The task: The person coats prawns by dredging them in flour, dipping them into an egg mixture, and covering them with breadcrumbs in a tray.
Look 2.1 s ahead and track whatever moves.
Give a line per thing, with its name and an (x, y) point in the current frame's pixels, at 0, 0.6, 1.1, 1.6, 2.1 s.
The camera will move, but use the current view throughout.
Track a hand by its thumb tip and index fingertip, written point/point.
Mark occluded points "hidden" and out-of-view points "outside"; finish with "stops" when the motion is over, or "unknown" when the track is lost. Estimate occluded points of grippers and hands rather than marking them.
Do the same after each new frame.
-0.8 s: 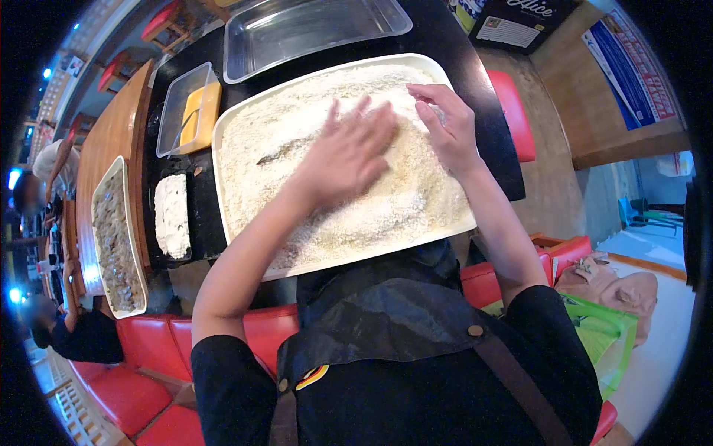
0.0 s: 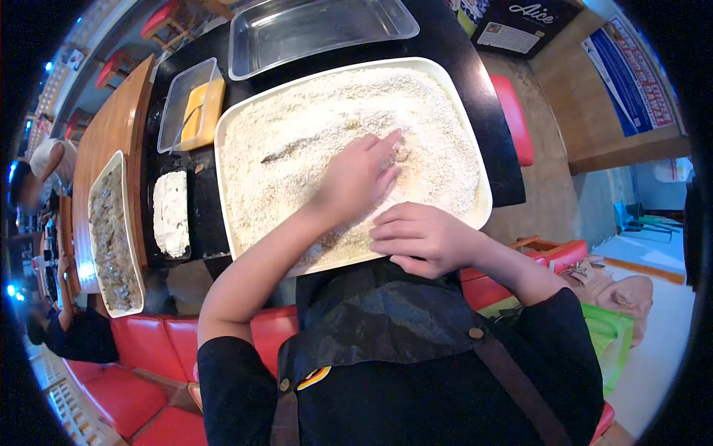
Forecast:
breadcrumb-coated prawn: (399, 154) (284, 102) (395, 178) hidden hidden
left hand: (393, 174)/(396, 133) (283, 99)/(252, 57) (390, 187)/(396, 165) (413, 244)/(428, 185) (392, 195)/(399, 138)
right hand: (396, 260)/(375, 248) (367, 188)/(343, 174) (381, 118)/(360, 116) (424, 118)/(408, 108) (418, 142)/(402, 123)

